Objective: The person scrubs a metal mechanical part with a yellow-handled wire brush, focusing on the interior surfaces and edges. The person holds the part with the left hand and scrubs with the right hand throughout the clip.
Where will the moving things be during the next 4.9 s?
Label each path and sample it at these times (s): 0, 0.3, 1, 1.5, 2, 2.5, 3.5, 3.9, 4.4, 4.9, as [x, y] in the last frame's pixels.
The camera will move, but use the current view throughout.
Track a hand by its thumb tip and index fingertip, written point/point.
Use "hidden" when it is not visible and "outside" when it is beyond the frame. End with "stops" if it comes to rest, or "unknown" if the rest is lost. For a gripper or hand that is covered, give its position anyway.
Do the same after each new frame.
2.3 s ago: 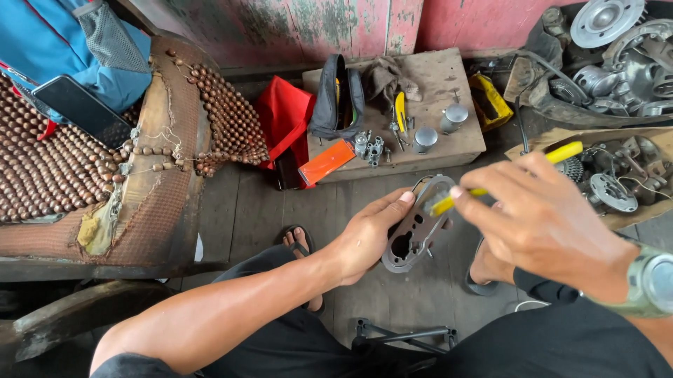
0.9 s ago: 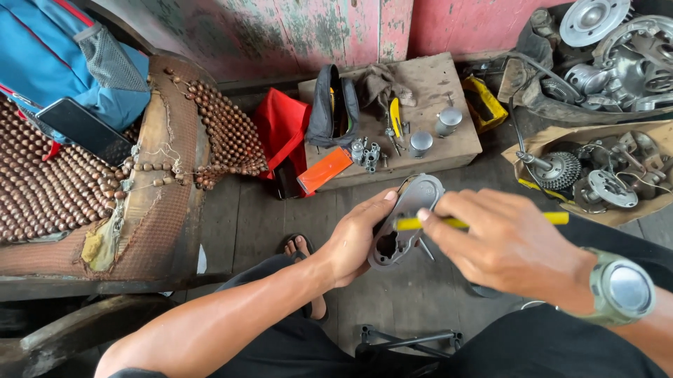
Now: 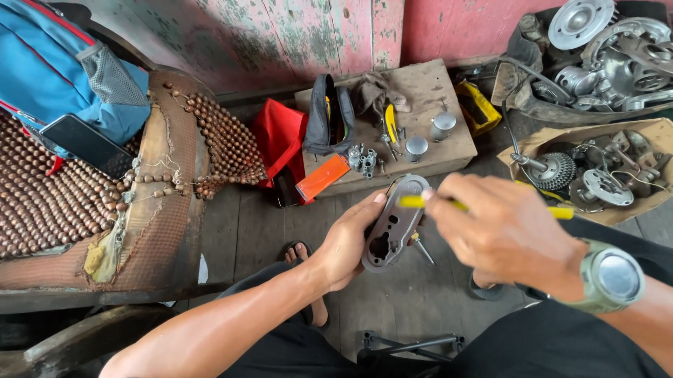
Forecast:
oval metal housing with holes: [394, 223] [395, 219] [397, 220] [388, 205] [393, 206] [402, 218] [406, 226] [408, 226] [413, 226] [413, 223]
yellow-handled wire brush: [486, 207] [467, 228] [466, 237] [450, 241] [455, 228] [462, 231] [462, 243] [467, 231] stops
left hand: [382, 194]/[414, 193] [383, 194]/[414, 186] [379, 196]/[401, 175] [369, 189]/[383, 146] [375, 197]/[379, 154] [383, 208]/[389, 163] [390, 210]/[400, 171] [393, 205]/[404, 167] [402, 216]/[402, 161] [405, 217]/[400, 164]
right hand: [435, 207]/[435, 205] [418, 228]/[426, 229] [423, 218]/[439, 226] [421, 231]/[447, 233] [429, 220]/[445, 216] [434, 216]/[446, 211] [431, 227]/[445, 222] [434, 217]/[446, 212] [432, 212]/[449, 213] [431, 211]/[445, 215]

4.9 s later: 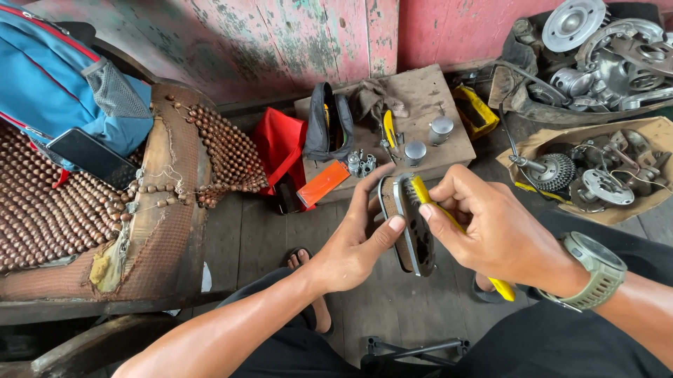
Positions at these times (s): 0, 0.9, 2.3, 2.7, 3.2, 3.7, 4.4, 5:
oval metal housing with holes: [408, 225] [397, 226] [394, 222] [397, 227] [399, 232] [394, 230] stops
yellow-handled wire brush: [461, 234] [460, 230] [463, 240] [462, 216] [464, 185] [455, 194] [441, 228] [463, 215]
left hand: [399, 219]/[394, 167] [385, 204]/[400, 168] [379, 193]/[407, 181] [387, 198]/[415, 187] [392, 202]/[417, 192] [389, 199]/[418, 197] [391, 198]/[420, 196] [390, 195]/[417, 186]
right hand: [425, 212]/[439, 216] [430, 216]/[441, 214] [413, 234]/[425, 234] [419, 229]/[425, 227] [454, 212]/[432, 212] [441, 219]/[421, 219] [414, 246]/[400, 249] [425, 239]/[426, 243]

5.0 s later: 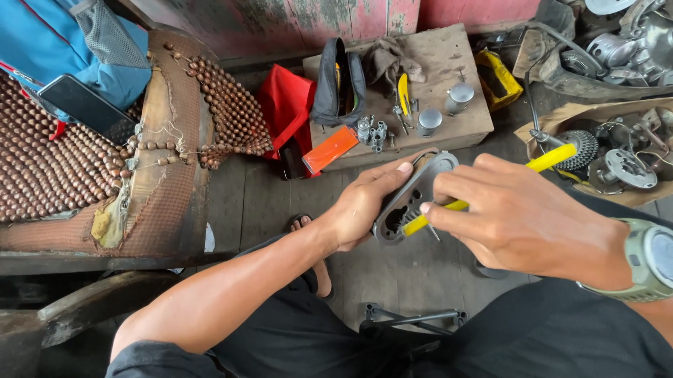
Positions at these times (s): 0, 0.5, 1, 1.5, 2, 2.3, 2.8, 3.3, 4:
yellow-handled wire brush: [488, 189] [475, 199] [499, 181] [485, 172] [502, 156] [489, 169] [504, 155] [517, 144] [500, 159]
right hand: [443, 213]/[444, 217] [436, 222]/[440, 226] [475, 199]/[458, 207] [443, 212]/[439, 208] [449, 199]/[451, 198] [440, 207]/[452, 214] [451, 200]/[472, 197] [464, 184]/[491, 193] [429, 211]/[472, 197]

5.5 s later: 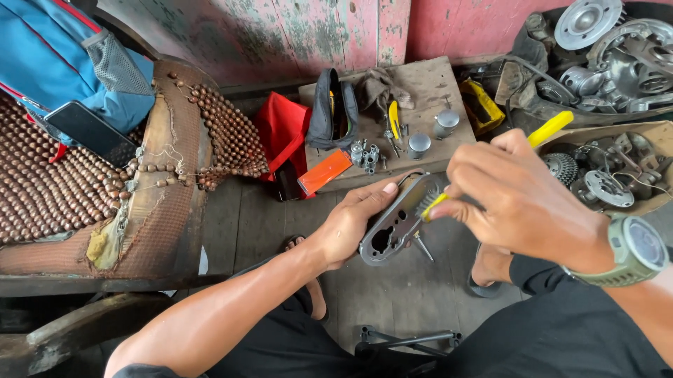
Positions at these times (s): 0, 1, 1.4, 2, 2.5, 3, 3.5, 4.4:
yellow-handled wire brush: [495, 167] [473, 185] [480, 181] [478, 185] [489, 174] [490, 176] [500, 166] [549, 133]
left hand: [393, 185]/[421, 177] [395, 189]/[418, 176] [397, 193]/[423, 181] [398, 193]/[423, 182] [394, 190]/[418, 176] [395, 187]/[421, 172] [396, 185]/[422, 174] [387, 173]/[416, 161]
right hand: [430, 210]/[469, 201] [417, 235]/[453, 222] [424, 235]/[456, 219] [418, 232]/[457, 221] [425, 222]/[458, 213] [427, 213]/[466, 212] [426, 208]/[469, 203] [446, 173]/[487, 163]

